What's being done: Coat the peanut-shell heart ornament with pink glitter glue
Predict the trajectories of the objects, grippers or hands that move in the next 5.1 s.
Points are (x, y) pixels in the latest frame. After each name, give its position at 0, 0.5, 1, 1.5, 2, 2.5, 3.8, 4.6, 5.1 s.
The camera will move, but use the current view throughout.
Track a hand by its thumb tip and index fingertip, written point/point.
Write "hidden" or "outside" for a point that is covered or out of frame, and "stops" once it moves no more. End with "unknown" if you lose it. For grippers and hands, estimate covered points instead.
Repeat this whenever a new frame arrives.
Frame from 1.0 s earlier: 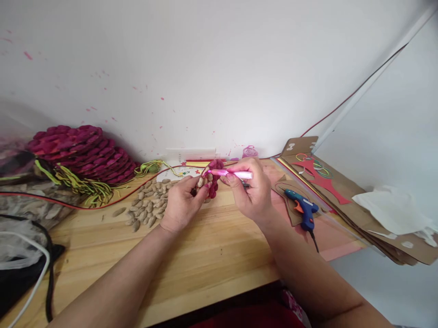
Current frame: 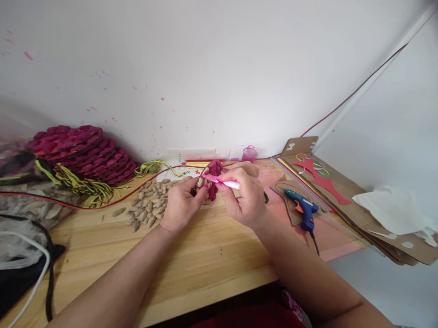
white and pink glue brush pen: (222, 181) (221, 182) (223, 180) (232, 168) (231, 168) (231, 170) (228, 171) (230, 169) (228, 174)
right hand: (218, 184)/(219, 183) (219, 184)/(218, 184) (219, 182)/(218, 180) (234, 167)/(234, 166) (233, 168)/(233, 167) (232, 168)/(232, 168) (230, 169)/(230, 170) (233, 169)/(233, 169) (226, 177)/(224, 175)

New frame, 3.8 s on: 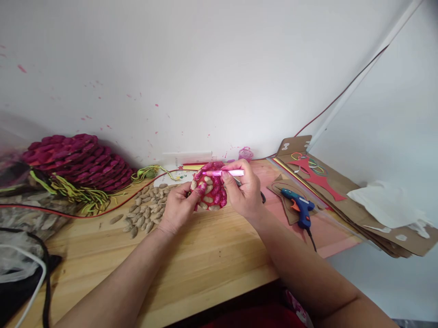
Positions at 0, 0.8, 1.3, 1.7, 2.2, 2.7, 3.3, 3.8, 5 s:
pink peanut-shell heart ornament: (211, 187) (208, 183) (204, 178) (202, 178) (203, 178) (203, 178) (204, 178) (204, 178) (206, 184)
left hand: (206, 185)/(200, 199) (203, 187)/(199, 199) (201, 186)/(200, 197) (200, 186)/(201, 192) (201, 186)/(203, 189) (200, 187)/(202, 188) (200, 187)/(204, 186) (201, 186)/(204, 188) (201, 186)/(199, 198)
right hand: (225, 172)/(225, 172) (227, 171)/(228, 171) (221, 179)/(219, 178) (220, 180)/(220, 179) (226, 174)/(226, 173) (224, 176)/(224, 177) (221, 176)/(222, 177) (227, 170)/(228, 171) (224, 174)/(224, 173)

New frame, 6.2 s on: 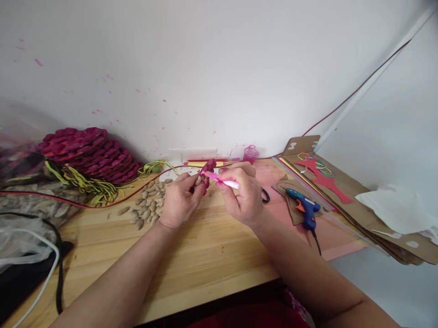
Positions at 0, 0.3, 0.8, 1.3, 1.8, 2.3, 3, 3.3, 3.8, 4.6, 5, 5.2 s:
pink peanut-shell heart ornament: (206, 175) (206, 176) (206, 176) (208, 181) (212, 182) (212, 184) (214, 185) (214, 186) (214, 186) (219, 190) stops
white and pink glue brush pen: (221, 179) (223, 178) (219, 180) (217, 183) (222, 179) (219, 179) (221, 177) (222, 176) (222, 174) (228, 171) (224, 173) (227, 170)
left hand: (204, 181)/(203, 191) (204, 182)/(202, 193) (203, 182)/(200, 194) (203, 182)/(202, 192) (209, 180)/(204, 191) (210, 180)/(202, 192) (213, 180)/(204, 190) (213, 180)/(203, 190) (213, 180)/(203, 190) (216, 183)/(203, 193) stops
right hand: (219, 182)/(217, 180) (220, 180)/(218, 178) (217, 183)/(216, 181) (215, 186)/(213, 184) (219, 179)/(218, 179) (218, 179)/(217, 179) (219, 177)/(219, 177) (219, 176)/(219, 176) (221, 175)/(221, 176) (227, 169)/(228, 170) stops

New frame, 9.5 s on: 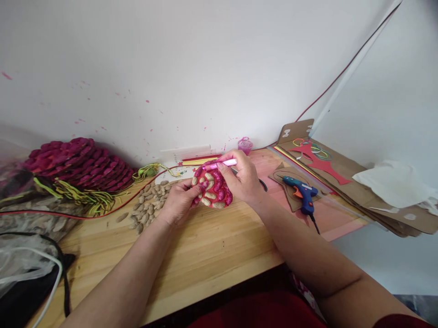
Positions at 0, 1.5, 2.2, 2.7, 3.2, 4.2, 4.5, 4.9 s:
pink peanut-shell heart ornament: (212, 185) (204, 163) (129, 132) (194, 146) (201, 166) (210, 176) (209, 175) (206, 174)
white and pink glue brush pen: (220, 165) (249, 147) (248, 147) (245, 150) (253, 149) (250, 140) (252, 137) (257, 137)
left hand: (211, 185)/(202, 192) (205, 177)/(197, 176) (134, 152)/(117, 162) (191, 163)/(185, 166) (198, 182)/(194, 180) (205, 187)/(202, 186) (204, 187)/(201, 184) (202, 184)/(198, 184)
right hand: (218, 163)/(220, 163) (250, 143)/(252, 145) (247, 142)/(250, 145) (245, 147)/(246, 149) (253, 146)/(254, 148) (246, 141)/(249, 143) (247, 139)/(249, 142) (257, 128)/(253, 133)

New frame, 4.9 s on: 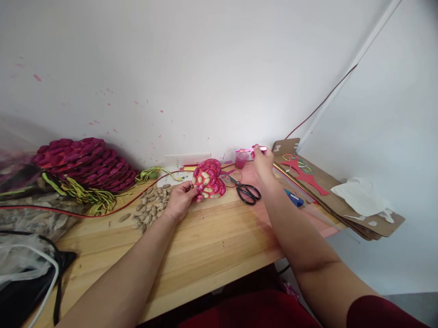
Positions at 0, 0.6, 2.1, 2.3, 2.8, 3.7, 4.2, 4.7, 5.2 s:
white and pink glue brush pen: (254, 149) (217, 173) (210, 179) (210, 180) (210, 183) (210, 183) (208, 186) stops
left hand: (207, 187)/(200, 188) (207, 186)/(201, 188) (202, 185)/(202, 191) (201, 185)/(201, 192) (201, 184)/(199, 193) (200, 183)/(198, 192) stops
right hand: (254, 142)/(251, 146) (215, 170)/(217, 171) (208, 179)/(208, 180) (207, 180)/(208, 181) (206, 183)/(206, 183) (208, 185)/(207, 186) stops

